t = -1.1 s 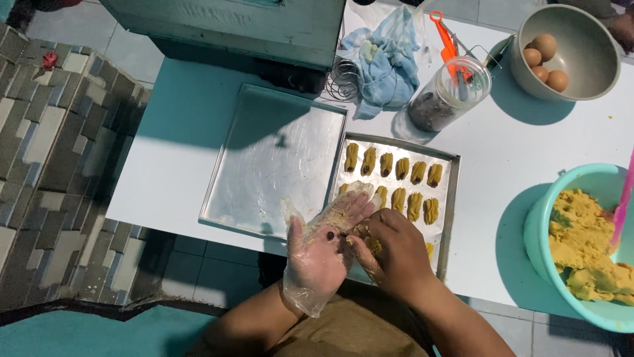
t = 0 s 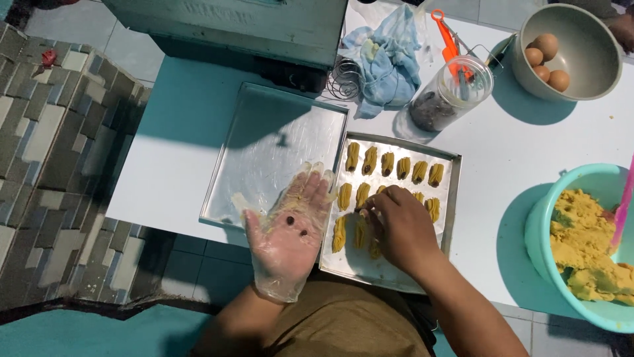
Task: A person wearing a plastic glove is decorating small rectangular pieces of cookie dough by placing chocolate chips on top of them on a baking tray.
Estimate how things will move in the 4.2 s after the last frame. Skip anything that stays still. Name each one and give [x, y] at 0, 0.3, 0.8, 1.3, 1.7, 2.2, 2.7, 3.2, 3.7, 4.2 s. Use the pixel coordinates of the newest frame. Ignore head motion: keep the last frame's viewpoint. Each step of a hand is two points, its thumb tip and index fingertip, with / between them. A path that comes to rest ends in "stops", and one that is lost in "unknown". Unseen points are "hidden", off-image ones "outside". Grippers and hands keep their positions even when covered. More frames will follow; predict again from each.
dark chocolate chip: [358, 210] hidden hidden hidden hidden hidden [344, 207] stops
dark chocolate chip: [289, 220] [284, 219] [278, 219] [282, 221] [302, 227] [322, 238] [370, 203] hidden hidden hidden
left hand: [243, 209]/[302, 174] [237, 210]/[294, 174] [232, 208]/[288, 174] [238, 211]/[294, 177] [257, 213]/[316, 181] [278, 213]/[338, 187] [246, 210]/[308, 174] [237, 210]/[292, 173] stops
right hand: [369, 214]/[369, 208] [359, 208]/[360, 203] [357, 204]/[359, 198] [358, 209]/[360, 198] [346, 224]/[344, 216] [334, 237]/[334, 233] [371, 203]/[373, 201] [376, 213]/[377, 207] [370, 212]/[372, 205] [375, 213]/[377, 200]

